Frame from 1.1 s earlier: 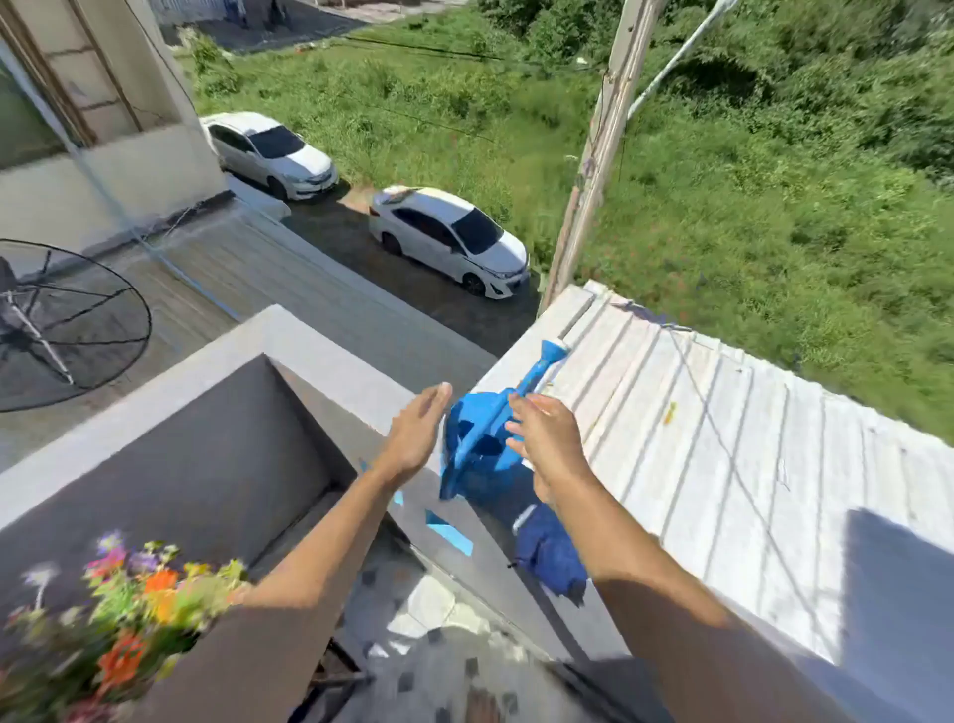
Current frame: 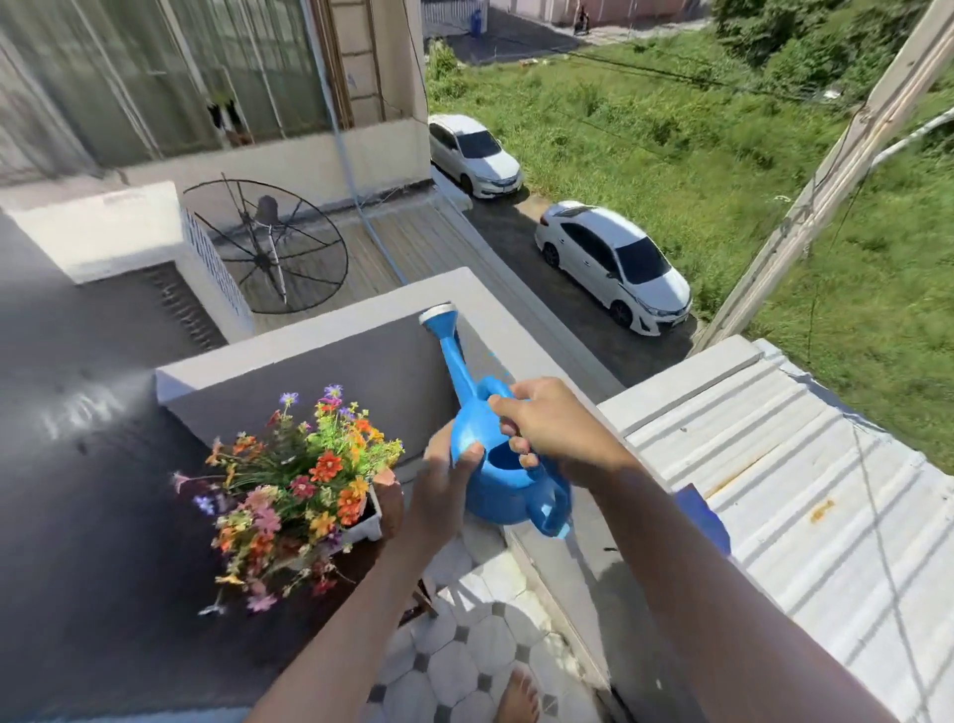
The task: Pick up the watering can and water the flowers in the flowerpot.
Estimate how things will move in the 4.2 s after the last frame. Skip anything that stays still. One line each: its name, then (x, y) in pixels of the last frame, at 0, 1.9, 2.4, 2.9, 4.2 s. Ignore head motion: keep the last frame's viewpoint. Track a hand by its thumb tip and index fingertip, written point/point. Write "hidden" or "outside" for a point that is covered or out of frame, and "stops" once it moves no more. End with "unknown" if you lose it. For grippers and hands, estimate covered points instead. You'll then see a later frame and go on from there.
blue watering can: (504, 465) (376, 715) (294, 702) (324, 598) (291, 720)
left hand: (481, 441)/(478, 428) (306, 617)/(368, 620) (217, 617)/(294, 620) (246, 535)/(316, 556) (194, 642)/(285, 648)
right hand: (496, 402)/(501, 412) (319, 547)/(331, 575) (227, 545)/(240, 569) (272, 472)/(288, 492) (208, 567)/(228, 587)

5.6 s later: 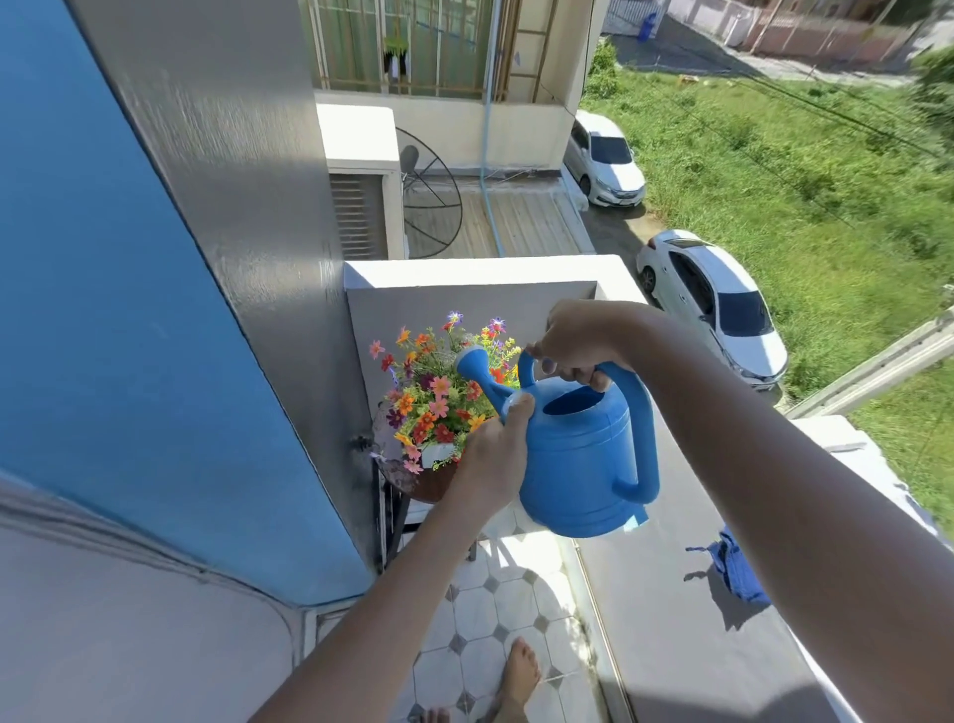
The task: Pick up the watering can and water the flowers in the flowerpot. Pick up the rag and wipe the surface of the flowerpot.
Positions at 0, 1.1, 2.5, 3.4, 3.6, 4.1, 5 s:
blue watering can: (578, 456) (657, 504) (744, 427) (750, 434) stops
white flowerpot with colorful flowers: (435, 407) (435, 407) (435, 407) (435, 407) (435, 407) (435, 407) (406, 431)
dark blue rag: (739, 569) (739, 569) (739, 569) (821, 531) (800, 548) (806, 544) (567, 443)
left hand: (531, 387)/(542, 433) (653, 441)/(640, 457) (760, 392)/(753, 402) (851, 507)/(846, 505) (780, 542)/(760, 518) (805, 532)/(793, 541) (509, 438)/(519, 445)
right hand: (535, 351)/(557, 362) (690, 424)/(683, 450) (795, 396)/(779, 394) (810, 577)/(814, 570) (801, 601)/(799, 595) (793, 578)/(789, 587) (571, 438)/(569, 436)

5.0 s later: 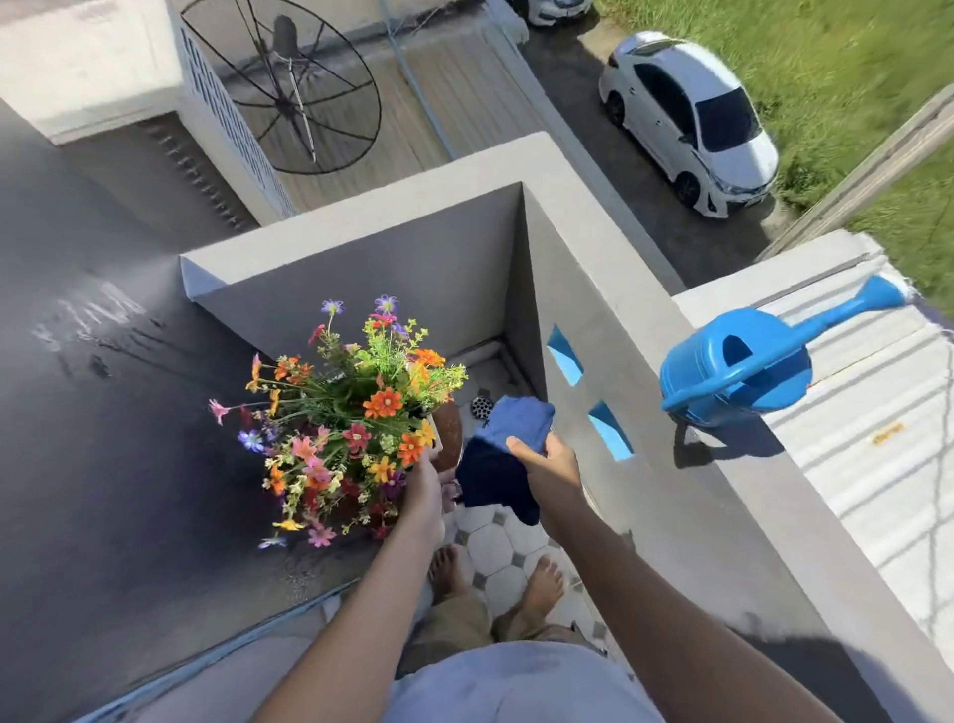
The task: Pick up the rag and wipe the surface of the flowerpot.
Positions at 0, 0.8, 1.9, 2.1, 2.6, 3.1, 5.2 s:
white flowerpot with colorful flowers: (346, 429) (333, 361) (283, 232) (269, 215) (261, 192) (301, 193) (416, 187)
dark blue rag: (502, 455) (460, 366) (423, 288) (430, 292) (425, 266) (496, 218) hidden
left hand: (437, 454)/(452, 455) (349, 435)/(342, 433) (343, 327)/(344, 288) (349, 326)/(336, 286) (355, 320)/(349, 327) (374, 331)/(395, 322) (345, 266)/(348, 299)
right hand: (508, 442)/(508, 436) (465, 357)/(460, 350) (414, 290)/(423, 255) (451, 368)/(436, 336) (449, 314)/(433, 271) (525, 319)/(512, 316) unknown

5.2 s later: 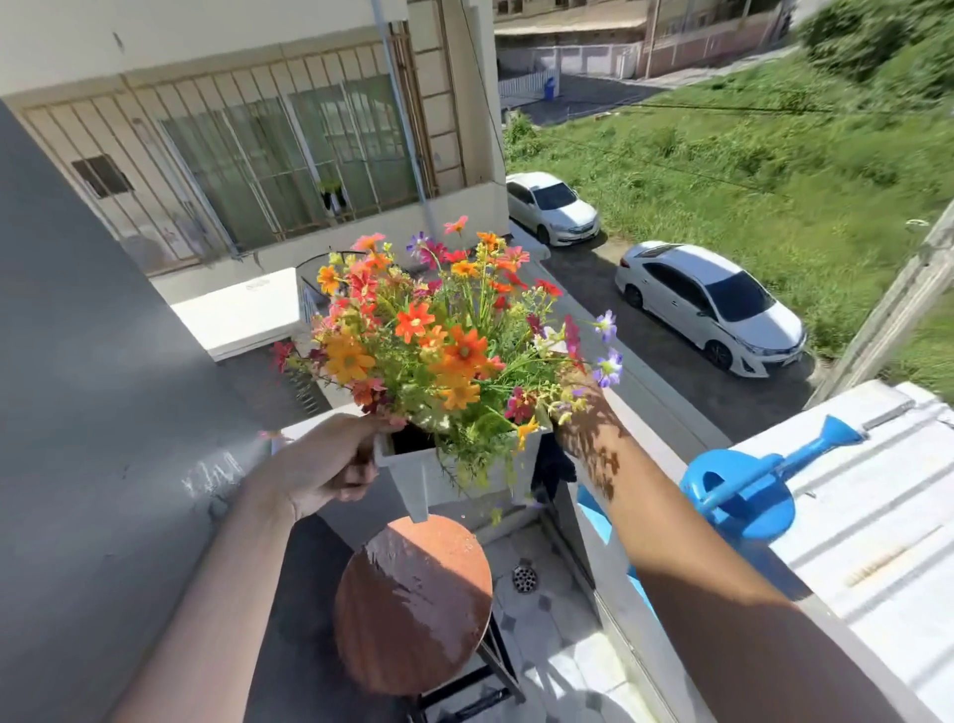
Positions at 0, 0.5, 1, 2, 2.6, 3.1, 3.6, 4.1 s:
white flowerpot with colorful flowers: (452, 373) (438, 361) (424, 349) (385, 326) (380, 322) (382, 323) (392, 325) (409, 338)
dark blue rag: hidden hidden (503, 429) (495, 418) (482, 390) (515, 374) (503, 369) (540, 416)

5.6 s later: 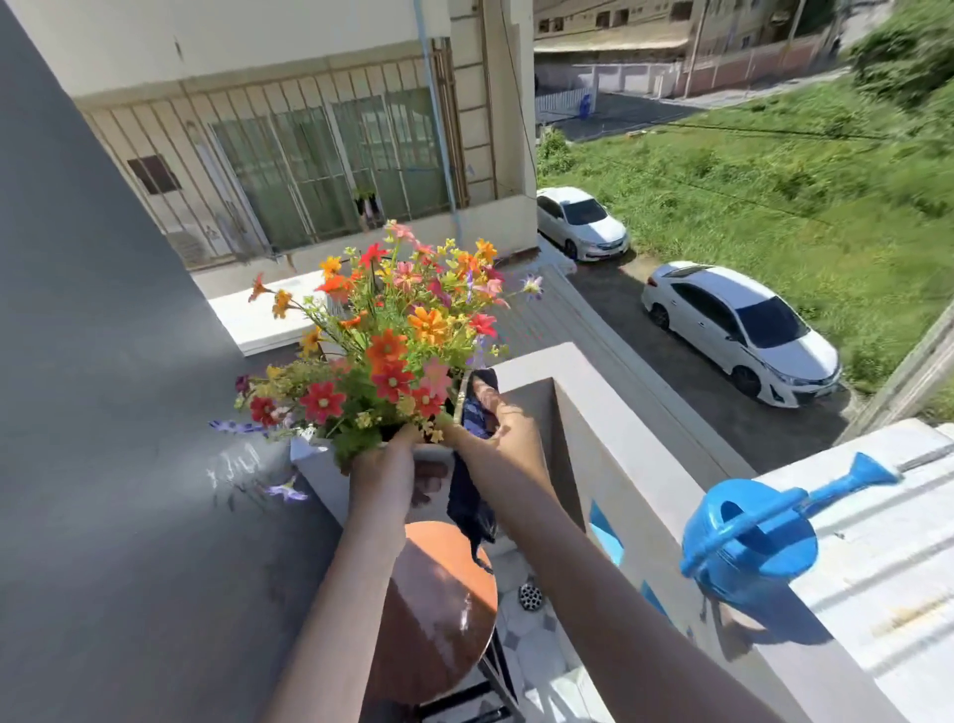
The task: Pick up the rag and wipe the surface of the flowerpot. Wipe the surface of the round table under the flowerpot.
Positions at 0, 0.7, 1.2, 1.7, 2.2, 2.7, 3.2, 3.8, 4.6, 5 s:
white flowerpot with colorful flowers: (380, 358) (350, 338) (361, 346) (334, 376) (293, 382) (296, 421) (297, 441) (299, 439) (300, 447) (298, 449)
dark blue rag: (473, 462) (483, 411) (457, 441) (434, 448) (396, 515) (361, 612) (395, 578) (406, 565) (453, 565) (452, 568)
left hand: (415, 425)/(443, 456) (372, 421)/(399, 427) (382, 438)/(416, 446) (339, 447)/(372, 454) (310, 447)/(330, 453) (308, 457)/(328, 457) (309, 475)/(327, 474) (311, 476)/(330, 472) (314, 481)/(331, 479) (310, 486)/(330, 481)
right hand: (437, 417)/(454, 388) (487, 411)/(477, 372) (470, 397)/(459, 359) (438, 440)/(428, 410) (403, 498)/(387, 475) (364, 643)/(344, 632) (390, 604)/(381, 587) (393, 589)/(389, 577) (461, 590)/(449, 583) (445, 601)/(435, 589)

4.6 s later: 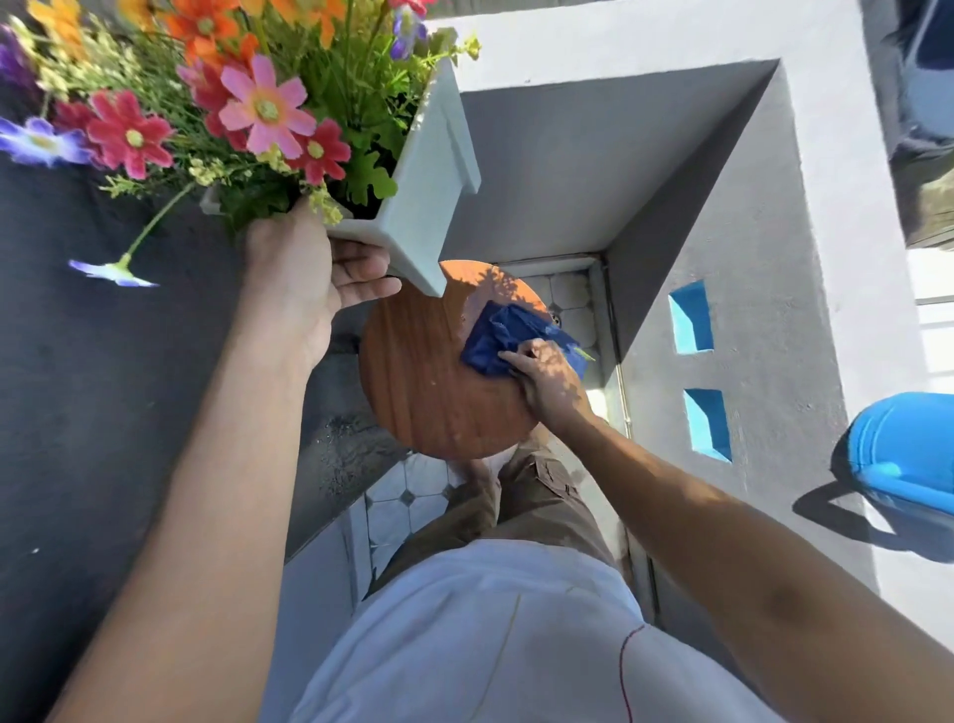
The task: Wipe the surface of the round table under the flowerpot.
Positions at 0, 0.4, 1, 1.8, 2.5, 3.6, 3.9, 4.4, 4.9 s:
white flowerpot with colorful flowers: (291, 127) (289, 134) (283, 132) (280, 102) (286, 121) (288, 127) (294, 136) (317, 141) (319, 158)
dark blue rag: (514, 337) (513, 342) (459, 343) (422, 411) (411, 315) (426, 379) (454, 349) (448, 309) (483, 438)
left hand: (328, 213)/(366, 221) (322, 223)/(363, 226) (322, 232)/(360, 230) (330, 176)/(371, 184) (323, 184)/(361, 194) (328, 192)/(353, 203) (330, 198)/(359, 212) (343, 205)/(376, 210) (354, 221)/(384, 229)
right hand: (519, 370)/(504, 355) (498, 379)/(486, 360) (458, 376)/(444, 352) (424, 451)/(400, 436) (404, 322)/(397, 309) (465, 366)/(468, 338) (437, 386)/(430, 356) (422, 321)/(420, 294) (490, 477)/(467, 452)

